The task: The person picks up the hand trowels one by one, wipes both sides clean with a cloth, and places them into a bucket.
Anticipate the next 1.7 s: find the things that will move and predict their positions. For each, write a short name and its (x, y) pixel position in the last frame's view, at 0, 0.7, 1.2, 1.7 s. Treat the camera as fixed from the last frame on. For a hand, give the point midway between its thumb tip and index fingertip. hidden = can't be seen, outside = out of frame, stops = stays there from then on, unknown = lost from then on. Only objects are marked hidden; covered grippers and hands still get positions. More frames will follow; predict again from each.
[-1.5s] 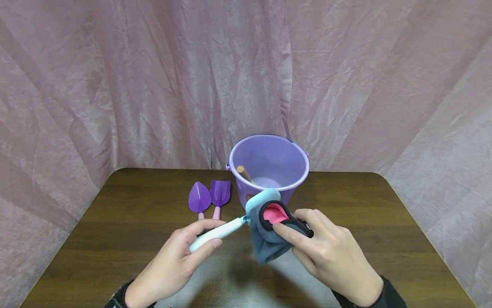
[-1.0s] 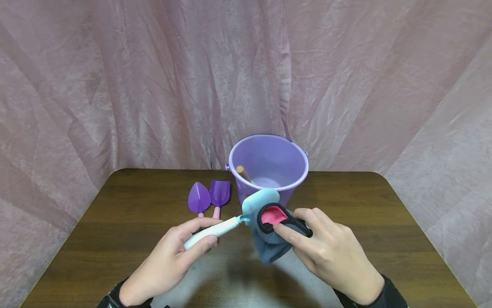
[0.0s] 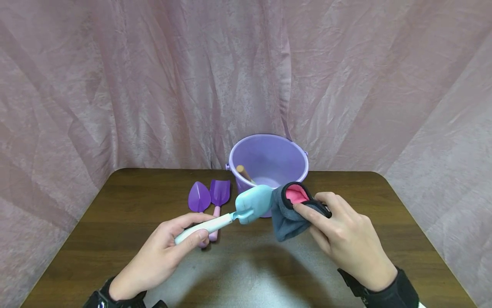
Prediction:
gray and pink cloth: (294, 211) (285, 222) (274, 232) (267, 238)
right hand: (300, 210) (291, 220) (280, 230) (272, 235)

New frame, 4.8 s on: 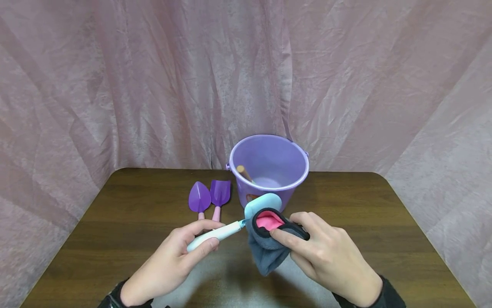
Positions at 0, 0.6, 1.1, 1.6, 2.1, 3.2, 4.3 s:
light blue trowel with white handle: (240, 225) (236, 227) (228, 225) (227, 223) (229, 218) (231, 213) (232, 191)
gray and pink cloth: (271, 240) (275, 234) (288, 223) (291, 218) (289, 218) (271, 235) (261, 244)
left hand: (221, 234) (218, 235) (208, 234) (208, 233) (209, 231) (213, 227) (210, 202)
right hand: (281, 235) (287, 228) (296, 217) (301, 214) (298, 216) (281, 234) (270, 240)

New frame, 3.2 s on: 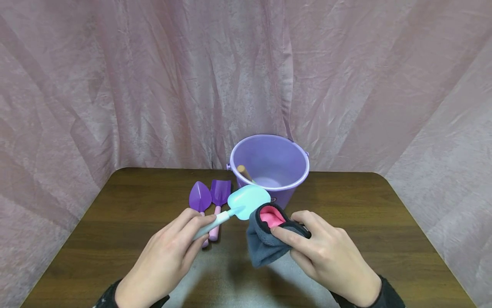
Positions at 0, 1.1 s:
light blue trowel with white handle: (232, 212) (233, 190)
gray and pink cloth: (271, 234) (262, 244)
left hand: (214, 226) (211, 202)
right hand: (282, 234) (270, 240)

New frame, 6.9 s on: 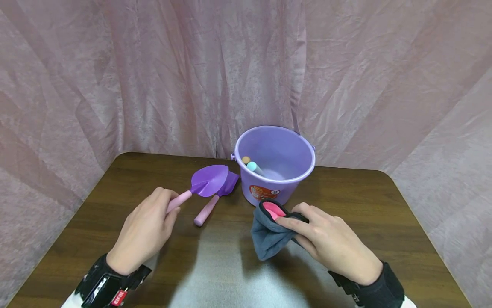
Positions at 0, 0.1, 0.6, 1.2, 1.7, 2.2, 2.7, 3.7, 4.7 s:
gray and pink cloth: (273, 229) (273, 229) (275, 222) (285, 212) (285, 211) (276, 214) (272, 214) (295, 207) (275, 221)
pointed purple trowel with pink handle: (194, 190) (198, 194) (223, 214) (239, 214) (245, 213) (251, 218) (247, 218) (246, 211) (252, 214)
left hand: (177, 205) (179, 209) (201, 222) (218, 222) (226, 219) (233, 224) (234, 223) (225, 218) (232, 224)
right hand: (281, 226) (282, 225) (286, 220) (294, 212) (292, 213) (283, 214) (283, 214) (302, 209) (282, 221)

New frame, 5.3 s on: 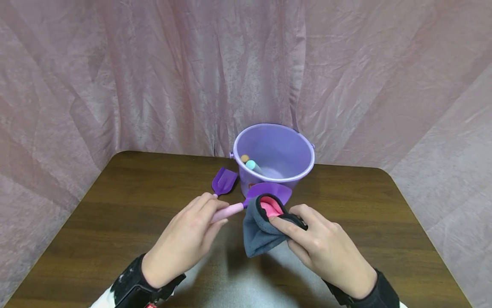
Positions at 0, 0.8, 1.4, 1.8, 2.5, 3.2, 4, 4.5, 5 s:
gray and pink cloth: (267, 226) (288, 216) (296, 211) (296, 211) (282, 214) (272, 211) (274, 208) (285, 197) (302, 187)
pointed purple trowel with pink handle: (248, 203) (236, 206) (236, 211) (245, 215) (253, 223) (241, 219) (249, 220) (258, 213) (254, 207)
left hand: (225, 214) (214, 214) (214, 216) (226, 220) (235, 228) (234, 224) (238, 227) (237, 224) (231, 219)
right hand: (278, 224) (298, 215) (306, 211) (303, 211) (289, 214) (283, 214) (282, 209) (296, 200) (312, 192)

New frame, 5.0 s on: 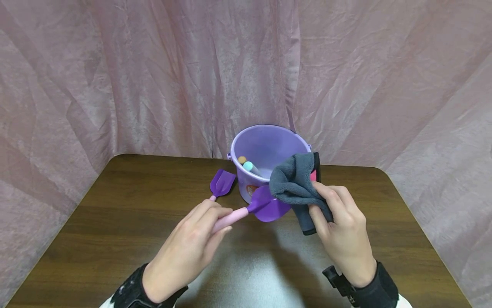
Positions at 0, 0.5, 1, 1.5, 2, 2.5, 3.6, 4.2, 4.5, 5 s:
gray and pink cloth: (298, 187) (286, 191) (274, 202) (270, 208) (268, 208) (281, 197) (298, 185) (287, 190) (288, 190) (275, 200)
pointed purple trowel with pink handle: (251, 208) (251, 207) (242, 215) (240, 214) (236, 214) (247, 202) (244, 217) (248, 221) (248, 219) (243, 221)
right hand: (308, 192) (298, 198) (285, 207) (277, 211) (279, 211) (295, 202) (310, 192) (301, 197) (302, 199) (291, 205)

